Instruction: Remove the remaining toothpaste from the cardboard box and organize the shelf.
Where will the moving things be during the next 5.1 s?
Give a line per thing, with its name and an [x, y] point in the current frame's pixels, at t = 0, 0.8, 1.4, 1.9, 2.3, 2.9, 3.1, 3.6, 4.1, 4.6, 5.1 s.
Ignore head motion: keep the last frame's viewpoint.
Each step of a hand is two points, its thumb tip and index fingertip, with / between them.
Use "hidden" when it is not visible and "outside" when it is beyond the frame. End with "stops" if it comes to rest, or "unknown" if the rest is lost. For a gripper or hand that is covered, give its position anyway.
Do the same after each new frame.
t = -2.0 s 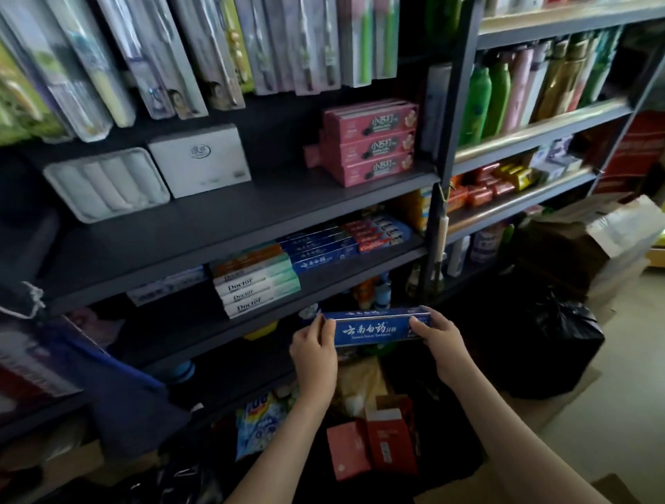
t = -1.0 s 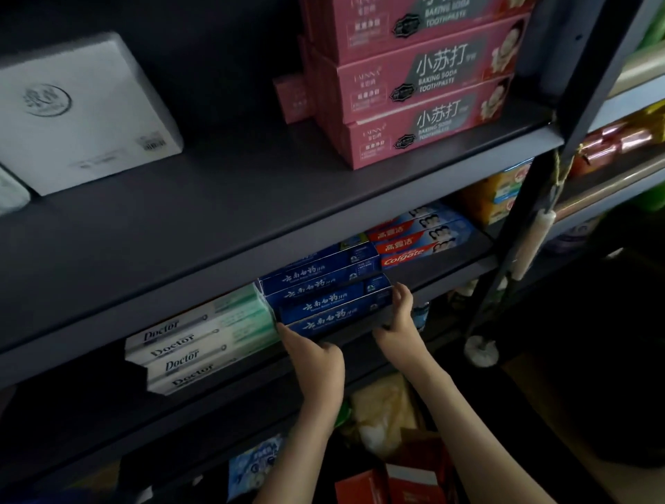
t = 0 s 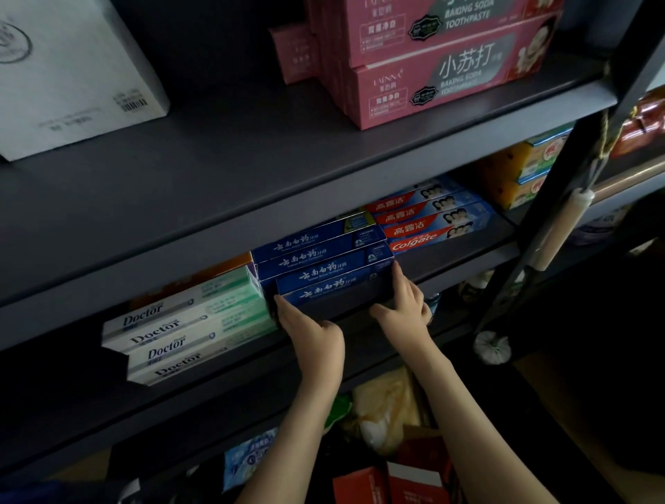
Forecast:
small dark blue toothpaste box: hidden hidden outside outside outside outside outside outside [363, 310] [354, 281] [345, 296]
left hand: [321, 324]/[277, 293] outside outside outside outside outside outside outside/[404, 428] [329, 326]/[331, 285] [330, 313]/[334, 279] [412, 372]/[408, 347]
right hand: [370, 303]/[393, 257] outside outside outside outside outside outside outside/[448, 443] [398, 335]/[394, 279] [396, 318]/[392, 258] [438, 370]/[446, 329]

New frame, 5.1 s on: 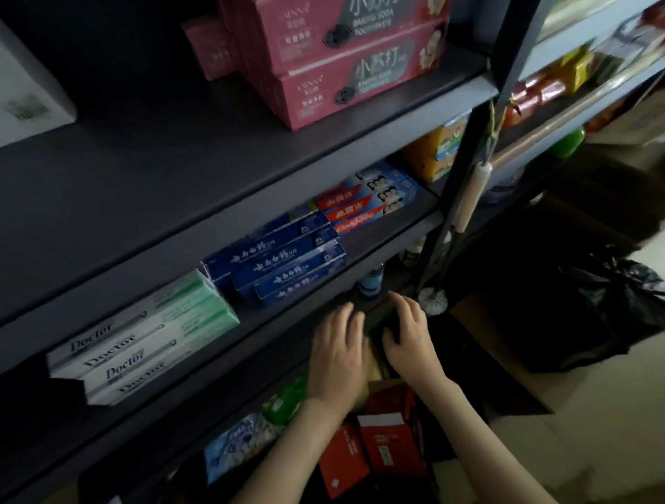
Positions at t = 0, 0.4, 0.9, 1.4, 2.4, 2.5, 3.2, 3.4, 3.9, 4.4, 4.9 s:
red and blue Zhonghua toothpaste box: outside outside outside outside outside outside [186, 345] [100, 294] [64, 184] [121, 113] [82, 112]
left hand: [366, 337]/[360, 316] [494, 497]/[485, 473] outside outside outside outside [110, 458]/[57, 360] [28, 416]/outside [1, 238]/outside [62, 143]/[42, 97] [146, 177]/[122, 115]
right hand: [387, 330]/[390, 294] [504, 500]/[498, 487] outside outside outside outside [255, 330]/[290, 301] [153, 271]/[195, 215] [178, 189]/[162, 142] [197, 151]/[188, 128] [256, 178]/[237, 148]

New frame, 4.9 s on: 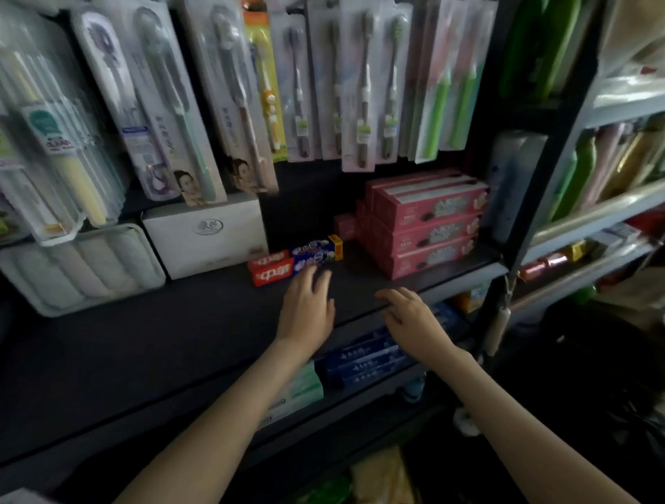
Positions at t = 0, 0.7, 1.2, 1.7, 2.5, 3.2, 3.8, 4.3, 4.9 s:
red and blue Zhonghua toothpaste box: outside outside outside outside outside [395, 374] [301, 298] [299, 277] [307, 267]
left hand: [331, 299]/[325, 270] outside outside outside outside [358, 371]/[353, 366] [260, 298]/[257, 301] [267, 286]/[254, 287] [270, 281]/[255, 274]
right hand: [385, 308]/[374, 291] outside outside outside outside [434, 386]/[440, 368] [336, 314]/[342, 284] [330, 309]/[333, 281] [329, 311]/[329, 284]

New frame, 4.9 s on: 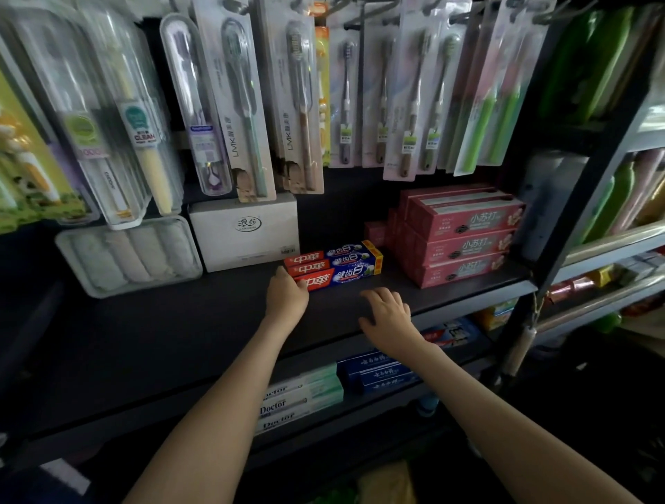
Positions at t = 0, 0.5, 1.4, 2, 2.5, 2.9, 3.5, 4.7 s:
red and blue Zhonghua toothpaste box: hidden hidden outside outside outside outside [410, 390] [340, 281]
left hand: [303, 280]/[289, 272] [523, 426]/[515, 398] outside outside outside outside/[489, 486] [372, 399]/[353, 391] [308, 304]/[306, 288]
right hand: [361, 314]/[361, 287] [533, 429]/[528, 401] outside outside outside outside [459, 383]/[467, 356] [377, 291]/[377, 275]

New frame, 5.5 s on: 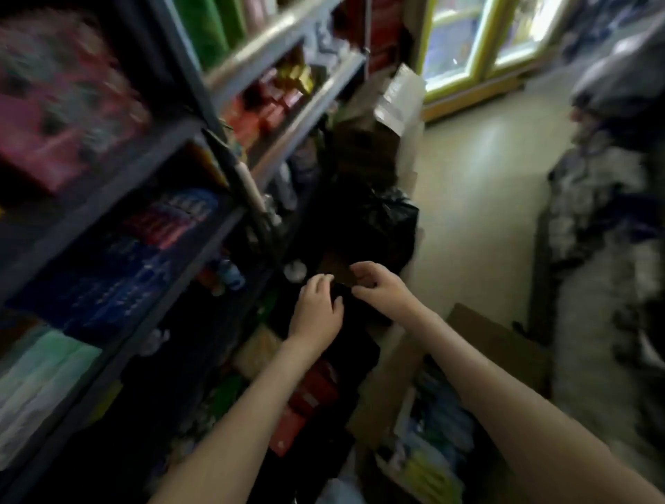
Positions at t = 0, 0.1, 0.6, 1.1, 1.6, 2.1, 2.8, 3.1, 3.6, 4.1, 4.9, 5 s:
green and blue Darlie toothpaste box: [440, 442] [440, 442] [440, 442] [440, 442] [440, 441] [440, 443] [432, 432] [436, 403] [340, 360] [196, 365] outside outside
left hand: [340, 293]/[331, 274] [385, 328]/[377, 310] [428, 454]/[429, 431] [429, 460]/[427, 426] [435, 461]/[429, 419] [436, 464]/[430, 424] [432, 438]/[438, 419] [445, 418]/[437, 386] [355, 402]/[305, 372] [183, 400]/[163, 395] outside outside
right hand: [353, 289]/[351, 268] [410, 328]/[409, 308] [459, 497]/[461, 479] [435, 476]/[444, 459] [448, 460]/[463, 447] [457, 462]/[464, 441] [457, 450]/[458, 428] [476, 400]/[471, 399] [381, 320]/[376, 327] [192, 327]/[202, 333] outside outside

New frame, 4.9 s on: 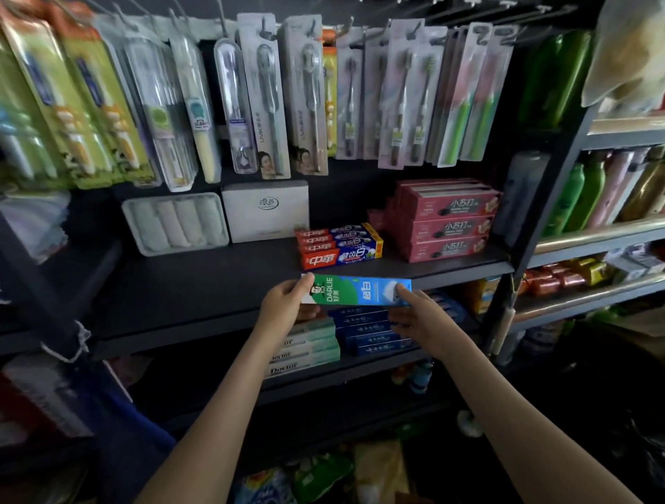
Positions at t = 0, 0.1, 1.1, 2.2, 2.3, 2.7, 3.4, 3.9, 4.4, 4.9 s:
green and blue Darlie toothpaste box: [356, 291] [350, 287] [350, 276] [352, 266] [351, 263] [351, 259] [252, 263] [235, 267] [249, 250] [257, 243]
left hand: [312, 274]/[318, 286] [303, 270]/[311, 280] [312, 274]/[308, 265] [317, 273]/[300, 255] [318, 272]/[299, 256] [319, 270]/[300, 255] [217, 255]/[217, 255] [194, 271]/[184, 267] [221, 272]/[227, 241] [236, 266]/[233, 236]
right hand: [394, 285]/[392, 297] [387, 284]/[386, 291] [384, 275]/[382, 274] [378, 273]/[395, 251] [376, 271]/[388, 251] [374, 265]/[391, 248] [281, 264]/[276, 246] [277, 276]/[270, 243] [288, 257]/[276, 230] [289, 258]/[283, 227]

